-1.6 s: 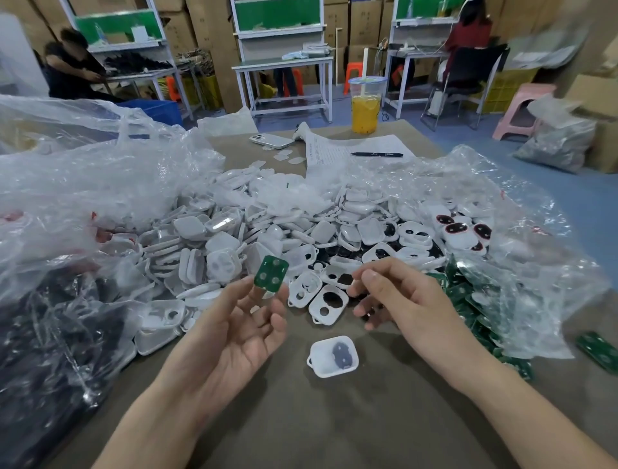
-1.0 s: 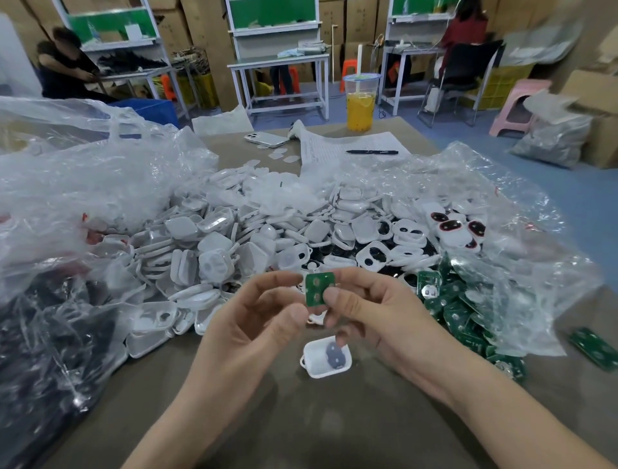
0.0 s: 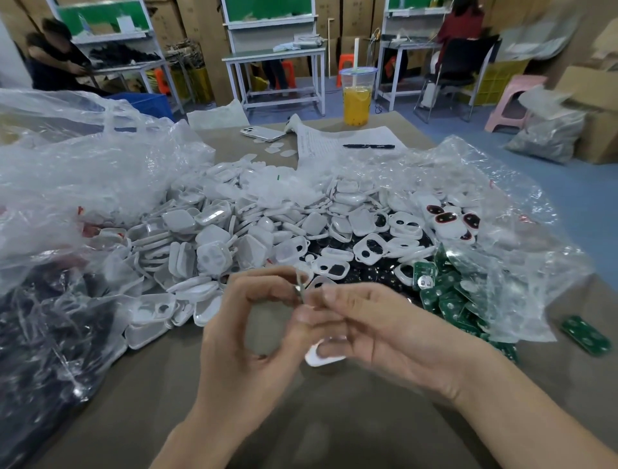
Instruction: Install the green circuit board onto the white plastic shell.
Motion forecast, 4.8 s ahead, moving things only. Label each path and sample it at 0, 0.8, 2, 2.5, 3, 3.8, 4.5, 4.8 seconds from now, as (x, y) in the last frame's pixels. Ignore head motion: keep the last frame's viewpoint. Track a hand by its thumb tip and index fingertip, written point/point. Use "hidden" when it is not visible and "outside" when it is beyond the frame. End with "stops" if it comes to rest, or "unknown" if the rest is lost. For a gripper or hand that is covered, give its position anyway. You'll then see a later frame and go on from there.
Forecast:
green circuit board: (300, 288) (328, 340) (332, 339) (333, 340) (337, 342) (328, 342) stops
white plastic shell with red-ringed black button: (323, 354) (334, 343) (335, 342) (335, 341) (336, 344) (326, 346) stops
left hand: (303, 307)/(290, 292) (323, 354)/(332, 345) (327, 352)/(336, 341) (327, 353)/(336, 340) (329, 356)/(336, 341) (314, 356)/(323, 351) (312, 352)/(320, 346) (306, 341)/(318, 333)
right hand: (321, 289)/(296, 302) (335, 361)/(330, 318) (333, 364)/(328, 321) (334, 365)/(331, 323) (337, 367)/(333, 335) (337, 365)/(337, 349) stops

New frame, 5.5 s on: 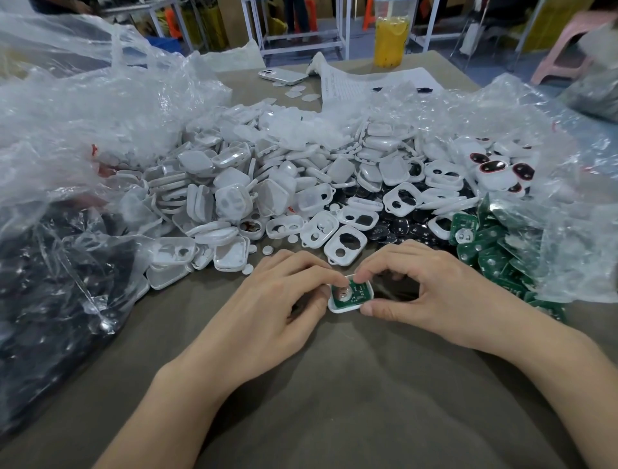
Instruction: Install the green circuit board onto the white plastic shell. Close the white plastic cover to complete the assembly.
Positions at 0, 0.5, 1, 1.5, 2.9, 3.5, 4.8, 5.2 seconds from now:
green circuit board: (351, 293) (356, 289) (358, 287) (352, 288) (354, 281) stops
white plastic shell with red-ringed black button: (350, 295) (358, 292) (359, 290) (350, 290) (352, 282) stops
white plastic shell with two holes: (403, 199) (403, 199) (403, 199) (403, 199) hidden (385, 218) (390, 213) (394, 217)
left hand: (325, 290)/(346, 283) (344, 303)/(357, 301) (346, 302)/(361, 299) (339, 288)/(342, 274) (315, 215)/(317, 206) (313, 221)/(319, 210) (270, 214)/(261, 190) (277, 207)/(270, 188)
right hand: (362, 311)/(354, 285) (362, 314)/(354, 274) (363, 313)/(359, 279) (362, 309)/(360, 286) (380, 210)/(376, 193) (367, 237)/(362, 202) (388, 220)/(370, 199) (378, 210)/(370, 201)

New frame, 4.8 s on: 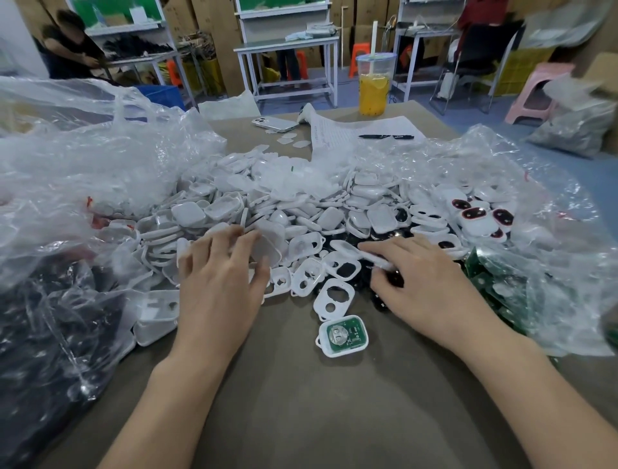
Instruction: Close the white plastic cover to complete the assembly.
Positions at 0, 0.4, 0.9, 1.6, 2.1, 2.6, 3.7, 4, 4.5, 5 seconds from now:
white plastic back cover: hidden hidden (333, 254) (333, 248) (325, 272) (318, 266) (326, 261) (334, 257) (337, 278) (299, 285)
left hand: (259, 263)/(251, 239) (266, 256)/(260, 237) (324, 258)/(334, 248) (313, 249)/(324, 228) (326, 267)/(348, 256) (306, 244)/(332, 254) (330, 283)/(326, 226) (336, 278)/(331, 247) (340, 299)/(341, 281) (305, 307)/(306, 286)
right hand: (376, 269)/(358, 247) (365, 260)/(358, 249) (341, 253)/(328, 238) (358, 248)/(338, 220) (327, 280)/(320, 252) (333, 265)/(333, 269) (342, 264)/(332, 252) (356, 249)/(341, 248) (372, 253)/(358, 256) (356, 355)/(342, 321)

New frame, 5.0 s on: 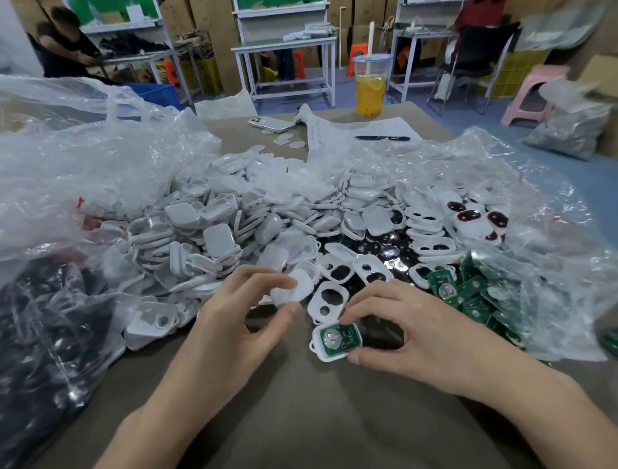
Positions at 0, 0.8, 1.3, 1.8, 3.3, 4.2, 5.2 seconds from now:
white plastic shell with red-ringed black button: (336, 340) (335, 340) (339, 347) (337, 342) (341, 337) (333, 340) (331, 322)
white plastic back cover: (292, 288) (294, 297) (326, 331) (334, 338) (340, 331) (334, 336) (332, 319)
left hand: (296, 311)/(298, 289) (300, 318)/(298, 292) (328, 353)/(330, 331) (336, 359)/(343, 340) (341, 352)/(350, 341) (328, 345)/(347, 327) (333, 333)/(339, 309)
right hand: (348, 359)/(335, 324) (345, 358)/(333, 325) (348, 367)/(326, 284) (342, 361)/(324, 290) (341, 354)/(334, 332) (340, 349)/(333, 331) (347, 333)/(330, 312)

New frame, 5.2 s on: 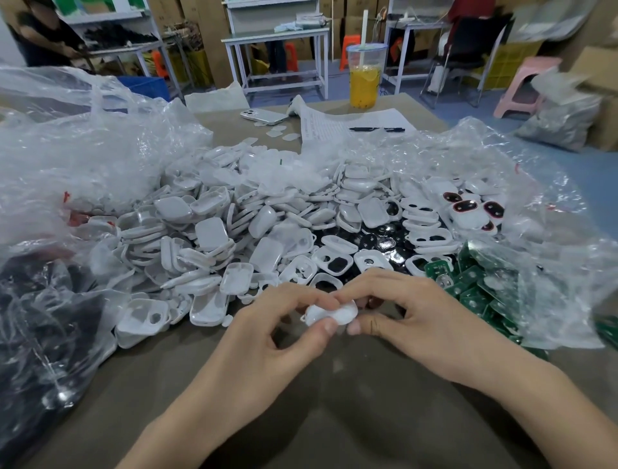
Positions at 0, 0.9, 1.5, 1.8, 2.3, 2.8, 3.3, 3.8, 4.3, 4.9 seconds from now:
white plastic shell with red-ringed black button: (329, 315) (332, 316) (327, 305) (330, 307) (329, 292) (327, 289) (321, 283) (326, 279) (322, 260) (415, 233)
left hand: (332, 327)/(337, 302) (324, 293)/(329, 315) (312, 286)/(323, 302) (320, 279)/(324, 313) (311, 281)/(332, 293) (317, 279)/(331, 277) (320, 271)/(332, 275) (333, 284)/(345, 266) (316, 263)/(327, 248) (441, 181)/(452, 171)
right hand: (345, 326)/(328, 305) (342, 286)/(327, 304) (343, 276)/(320, 289) (343, 277)/(324, 291) (351, 274)/(327, 282) (337, 280)/(324, 271) (328, 278)/(320, 267) (336, 267)/(326, 256) (361, 240)/(348, 232) (467, 218)/(464, 192)

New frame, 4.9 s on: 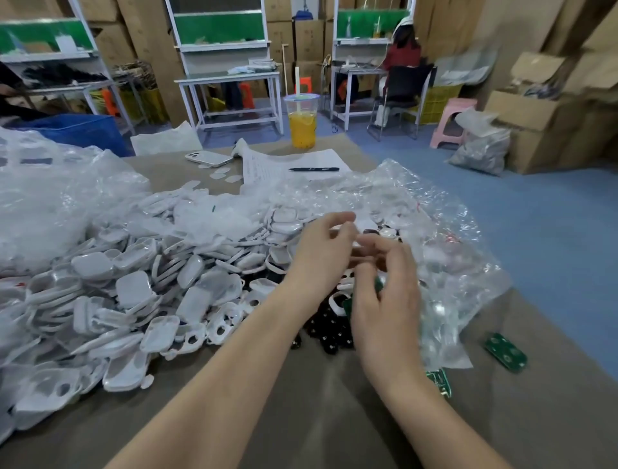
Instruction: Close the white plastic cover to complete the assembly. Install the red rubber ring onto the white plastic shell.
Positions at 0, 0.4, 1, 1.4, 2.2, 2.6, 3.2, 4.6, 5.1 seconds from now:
white plastic shell with red-ringed black button: (330, 274) (378, 254) stops
white plastic shell with two holes: (293, 303) (293, 303) (292, 295) (286, 285) (296, 315) (282, 340) (282, 340) (282, 340) hidden
white plastic back cover: hidden hidden hidden hidden (234, 317) (252, 295) (259, 288) (315, 268) (277, 335)
left hand: (349, 225)/(358, 215) (219, 317)/(226, 299) (233, 325)/(232, 306) (231, 323)/(229, 304) (251, 298)/(266, 288) (245, 296)/(243, 274) (256, 296)/(255, 287) (236, 311)/(244, 299) (256, 343)/(256, 316)
right hand: (364, 261)/(356, 239) (306, 299)/(291, 284) (294, 299)/(284, 271) (280, 287)/(272, 269) (289, 325)/(274, 293) (269, 302)/(272, 275) (276, 288)/(272, 277) (305, 269)/(307, 258) (268, 326)/(250, 328)

